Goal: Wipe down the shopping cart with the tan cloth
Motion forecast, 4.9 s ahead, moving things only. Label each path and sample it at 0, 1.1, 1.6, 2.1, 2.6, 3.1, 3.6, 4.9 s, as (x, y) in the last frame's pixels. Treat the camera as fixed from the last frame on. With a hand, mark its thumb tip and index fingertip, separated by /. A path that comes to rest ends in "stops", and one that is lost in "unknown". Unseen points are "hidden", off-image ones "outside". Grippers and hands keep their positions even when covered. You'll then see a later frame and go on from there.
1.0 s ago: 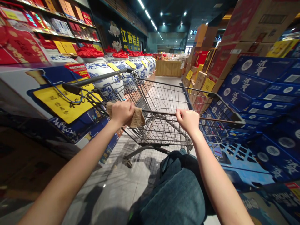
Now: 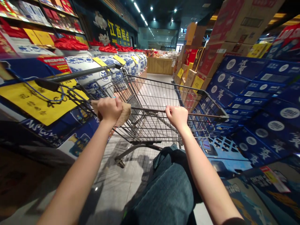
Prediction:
tan cloth: (118, 112) (112, 112) (130, 115) (129, 115) (132, 115) (129, 115) (130, 115) (123, 114)
left hand: (120, 100)/(121, 108) (110, 101)/(109, 108) (129, 105)/(129, 110) (124, 106)/(124, 109) (129, 105)/(129, 109) (126, 105)/(126, 109) (122, 105)/(122, 108) (126, 109)/(121, 105)
right hand: (168, 107)/(168, 114) (168, 106)/(169, 114) (145, 102)/(150, 109) (139, 104)/(145, 111) (143, 107)/(147, 112) (151, 106)/(153, 112) (153, 107)/(153, 113) (152, 109)/(154, 114)

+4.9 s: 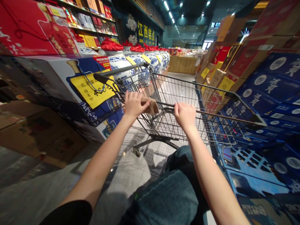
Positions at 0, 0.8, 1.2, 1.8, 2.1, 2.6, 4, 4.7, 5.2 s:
tan cloth: (148, 106) (157, 108) (159, 103) (158, 105) (150, 104) (152, 105) (150, 106) (171, 108) (176, 108)
left hand: (152, 101)/(147, 98) (162, 101)/(155, 101) (167, 101)/(159, 100) (164, 102)/(156, 101) (155, 96)/(151, 99) (159, 100)/(152, 100) (143, 96)/(144, 99) (144, 96)/(145, 98) (165, 98)/(165, 102)
right hand: (176, 104)/(176, 110) (176, 103)/(175, 108) (173, 100)/(173, 104) (174, 101)/(174, 105) (174, 101)/(174, 105) (174, 102)/(174, 106) (152, 99)/(154, 101) (175, 100)/(175, 104) (177, 101)/(176, 104)

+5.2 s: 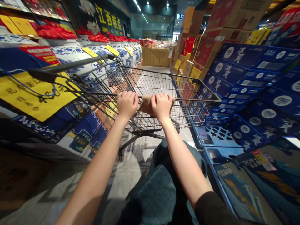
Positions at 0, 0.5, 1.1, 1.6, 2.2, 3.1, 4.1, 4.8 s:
tan cloth: (152, 104) (162, 106) (160, 105) (152, 105) (153, 103) (152, 105) (160, 105) (157, 105)
right hand: (151, 97)/(151, 100) (165, 95)/(163, 99) (161, 96)/(160, 98) (153, 101)/(153, 94) (153, 101)/(155, 90) (150, 105)/(150, 94) (149, 107)/(146, 95) (150, 104)/(146, 96)

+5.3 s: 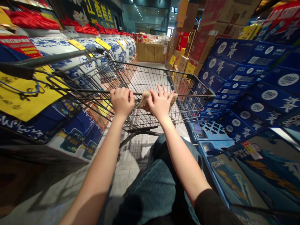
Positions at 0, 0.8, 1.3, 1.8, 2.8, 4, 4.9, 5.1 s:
tan cloth: (153, 101) (147, 100) (154, 101) (154, 101) (157, 101) (171, 102) (170, 103) (163, 103)
right hand: (148, 98)/(147, 91) (148, 97)/(146, 90) (156, 94)/(154, 90) (156, 95)/(155, 91) (160, 94)/(157, 92) (174, 93)/(170, 94) (175, 93)/(170, 94) (166, 96)/(164, 94)

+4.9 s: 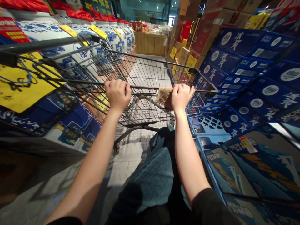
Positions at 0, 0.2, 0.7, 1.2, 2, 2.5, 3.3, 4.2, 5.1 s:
tan cloth: (169, 97) (162, 97) (155, 97) (151, 97) (162, 97) (157, 97) (161, 97) (160, 99) (163, 99)
left hand: (129, 86)/(130, 87) (130, 86)/(130, 86) (128, 86)/(129, 88) (128, 86)/(129, 88) (128, 87)/(129, 88) (130, 86)/(131, 87) (138, 93)/(142, 88) stops
right hand: (174, 86)/(170, 87) (165, 89)/(163, 87) (156, 91)/(155, 87) (153, 92)/(151, 87) (163, 89)/(161, 88) (158, 90)/(157, 87) (164, 89)/(162, 88) (159, 91)/(157, 84) (162, 90)/(160, 88)

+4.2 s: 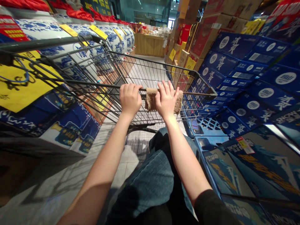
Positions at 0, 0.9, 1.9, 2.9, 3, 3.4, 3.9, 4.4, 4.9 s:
tan cloth: (160, 100) (163, 100) (167, 100) (158, 100) (153, 98) (156, 100) (156, 98) (154, 98) (154, 99)
left hand: (138, 94)/(143, 88) (138, 94)/(142, 89) (139, 95)/(142, 90) (145, 94)/(142, 90) (144, 94)/(142, 90) (143, 93)/(142, 90) stops
right hand: (160, 92)/(158, 85) (163, 91)/(160, 89) (165, 90)/(164, 87) (156, 94)/(156, 87) (153, 96)/(151, 88) (157, 95)/(156, 89) stops

